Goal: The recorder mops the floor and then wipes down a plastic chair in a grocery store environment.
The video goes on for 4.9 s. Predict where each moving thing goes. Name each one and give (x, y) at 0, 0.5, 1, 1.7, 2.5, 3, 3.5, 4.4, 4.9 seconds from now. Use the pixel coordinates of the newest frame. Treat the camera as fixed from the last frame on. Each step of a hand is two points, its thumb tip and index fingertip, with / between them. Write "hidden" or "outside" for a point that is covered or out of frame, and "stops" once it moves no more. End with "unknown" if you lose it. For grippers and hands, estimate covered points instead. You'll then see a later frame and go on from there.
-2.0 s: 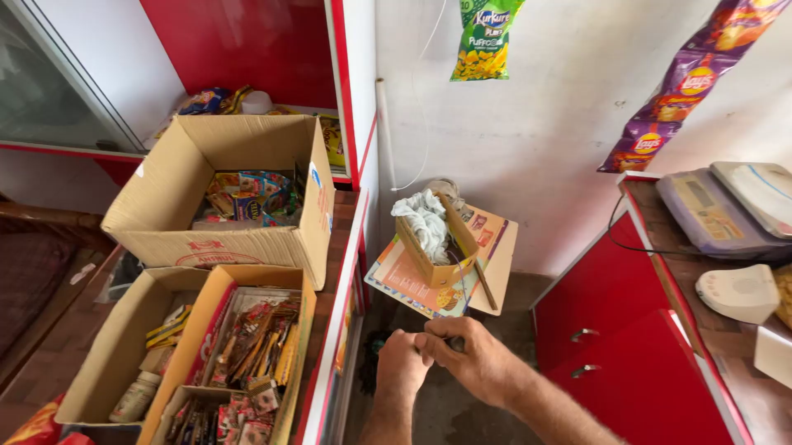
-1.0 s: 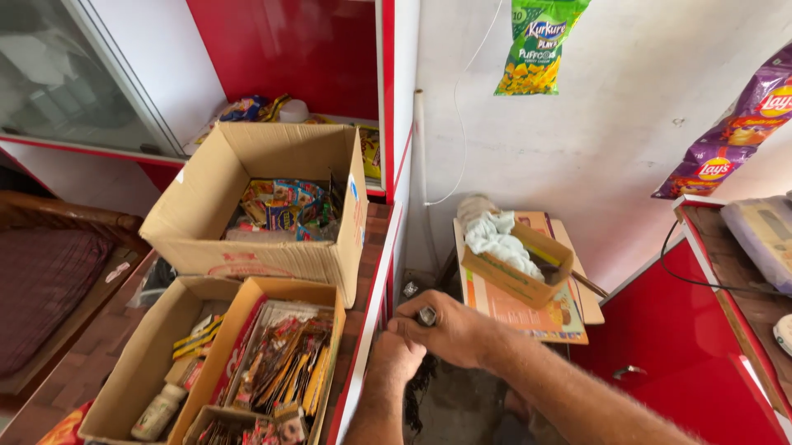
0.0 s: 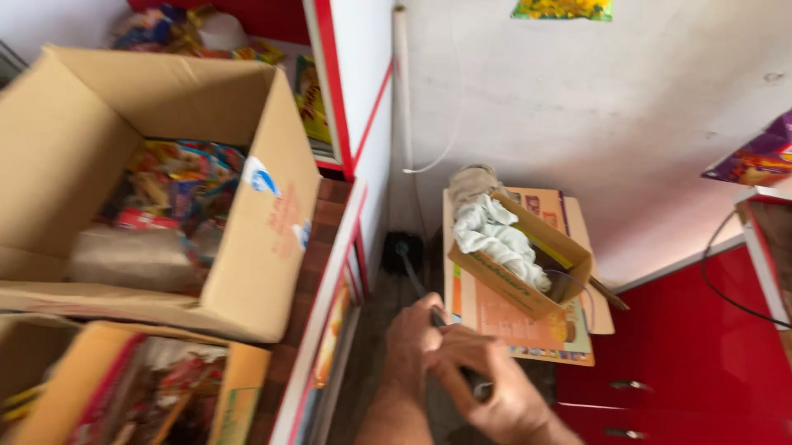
black string mop with dark handle: (433, 315) (437, 384) outside outside hidden hidden hidden hidden hidden
left hand: (446, 314)/(436, 318) (444, 382)/(442, 384) (436, 441)/(425, 443) outside outside unknown
right hand: (432, 359)/(441, 357) (491, 304)/(520, 360) outside unknown

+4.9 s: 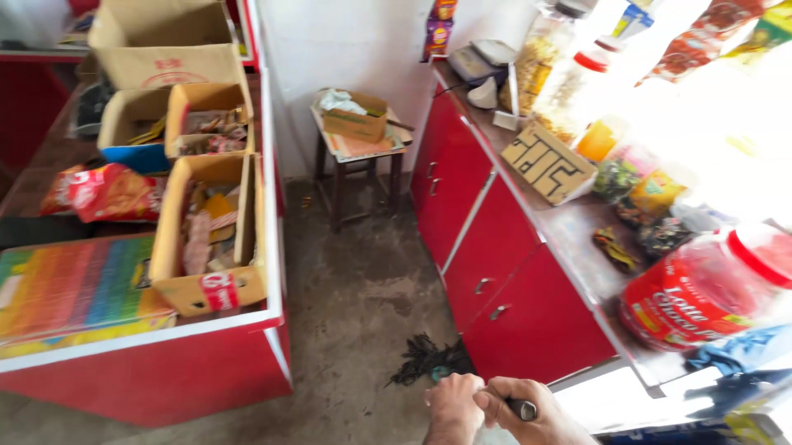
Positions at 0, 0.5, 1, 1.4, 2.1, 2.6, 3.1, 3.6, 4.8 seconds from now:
black string mop with dark handle: (455, 378) (436, 315) (381, 212) (358, 210) (335, 200) (336, 211) (341, 227) (345, 217) (322, 196)
left hand: (489, 419)/(481, 403) (463, 324)/(460, 326) (392, 244)/(390, 235) (395, 220)/(383, 224) (379, 194)/(373, 208) (364, 222)/(360, 227) (370, 242)/(367, 241) (378, 230)/(372, 236) (369, 197)/(355, 206)
right hand: (479, 397)/(495, 418) (471, 299)/(473, 308) (396, 236)/(397, 236) (417, 194)/(412, 209) (358, 168)/(362, 180) (342, 185)/(347, 201) (358, 211)/(359, 214) (364, 194)/(364, 202) (338, 162)/(336, 182)

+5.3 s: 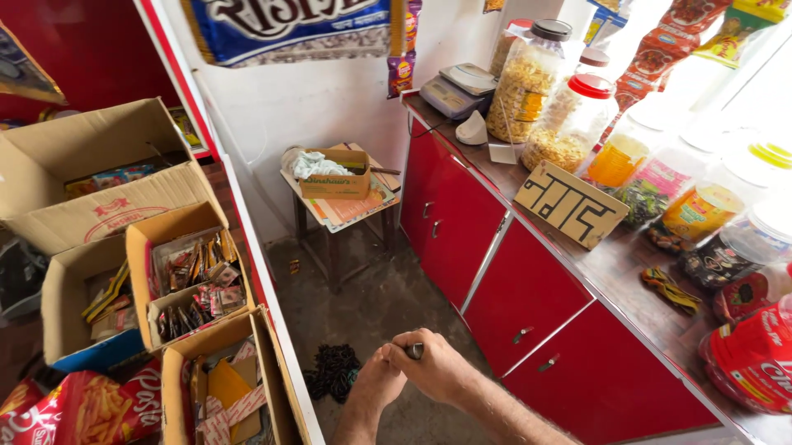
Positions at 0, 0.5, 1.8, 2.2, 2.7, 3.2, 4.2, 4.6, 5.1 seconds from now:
black string mop with dark handle: (361, 368) (392, 335) (411, 212) (410, 203) (433, 199) (480, 272) (487, 263) (493, 271) (500, 283)
left hand: (414, 350)/(409, 354) (432, 318)/(424, 327) (410, 226)/(408, 221) (421, 213)/(411, 215) (453, 210)/(443, 215) (514, 289)/(500, 283) (514, 278)/(512, 285) (534, 295)/(526, 293) (545, 314)/(543, 319)
right hand: (388, 349)/(390, 368) (414, 284)/(428, 315) (414, 192)/(414, 194) (415, 190)/(410, 195) (446, 172)/(453, 193) (521, 257)/(515, 266) (521, 268)/(522, 268) (537, 284)/(538, 284) (567, 307)/(561, 309)

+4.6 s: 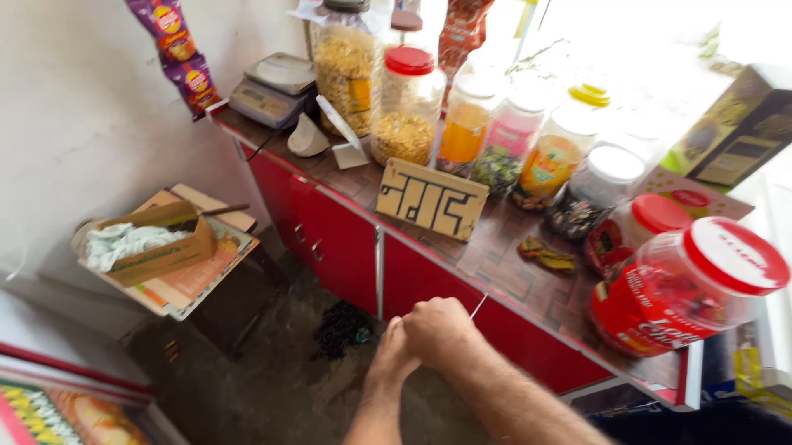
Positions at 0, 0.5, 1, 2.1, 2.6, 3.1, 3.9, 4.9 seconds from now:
black string mop with dark handle: (374, 334) (387, 345) (335, 394) outside outside outside outside outside
left hand: (429, 334)/(421, 333) (446, 358)/(446, 362) (404, 378)/(394, 387) outside outside outside outside outside
right hand: (423, 343)/(425, 340) (463, 358)/(457, 360) (401, 394)/(400, 391) outside outside outside outside outside

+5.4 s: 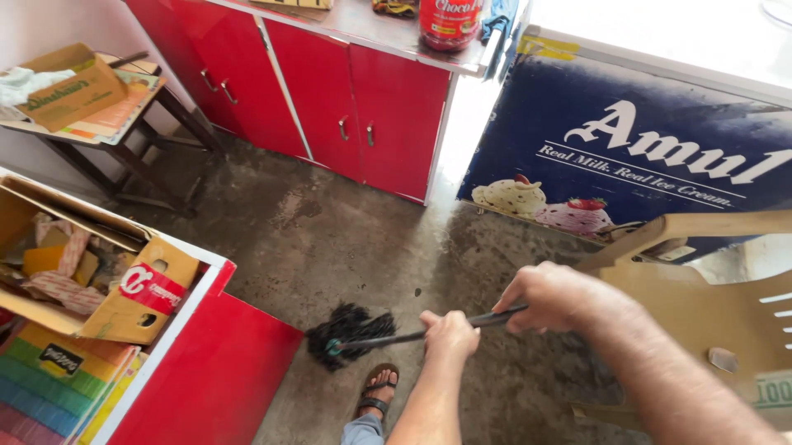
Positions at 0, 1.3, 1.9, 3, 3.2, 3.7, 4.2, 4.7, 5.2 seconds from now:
black string mop with dark handle: (415, 336) (471, 263) (476, 251) (537, 234) (547, 217) (567, 195) (590, 181) (629, 160) (631, 148)
left hand: (478, 332)/(461, 327) (515, 317)/(514, 293) (524, 290)/(536, 277) (589, 251)/(594, 248) (581, 242)/(581, 237) (600, 212)/(588, 212) (622, 192)/(617, 197) (639, 179)/(621, 187) (637, 165)/(618, 175)
right hand: (515, 331)/(497, 314) (512, 300)/(507, 296) (520, 269)/(520, 265) (589, 207)/(596, 212) (590, 182)/(597, 190) (606, 149)/(613, 163) (629, 129)/(634, 146) (664, 103)/(668, 122) (666, 87)/(667, 107)

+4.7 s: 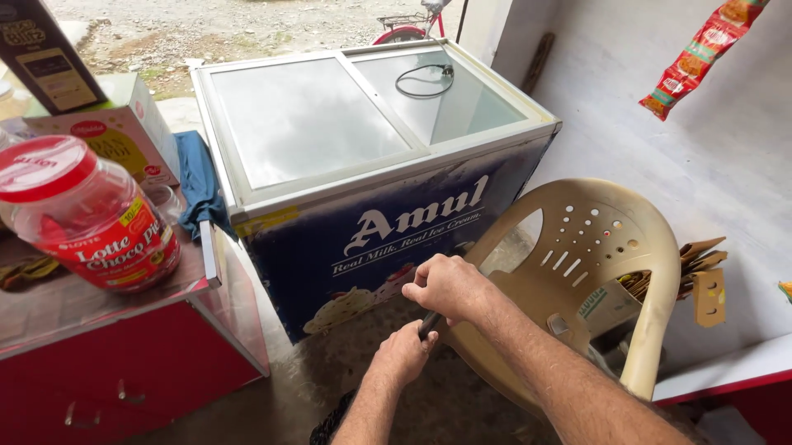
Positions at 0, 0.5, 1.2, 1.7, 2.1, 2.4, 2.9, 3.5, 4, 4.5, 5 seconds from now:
black string mop with dark handle: (418, 336) (409, 313) (421, 271) (460, 216) (460, 196) (472, 165) (546, 94) (618, 42) (585, 14) (552, 45) (547, 56)
left hand: (436, 334)/(428, 342) (423, 313)/(416, 325) (427, 280)/(426, 274) (459, 228)/(459, 221) (462, 211)/(461, 201) (476, 185)/(472, 171) (546, 117)/(541, 110) (620, 62)/(613, 61) (587, 28)/(582, 32) (562, 33)/(555, 40) (560, 15)/(549, 23)
right hand: (408, 291)/(422, 296) (397, 262)/(410, 269) (418, 230)/(432, 248) (462, 175)/(471, 190) (469, 165)/(472, 168) (483, 128)/(486, 133) (556, 54)/(562, 61) (627, 7)/(632, 10) outside (565, 26)/(572, 21) (571, 43)/(572, 44)

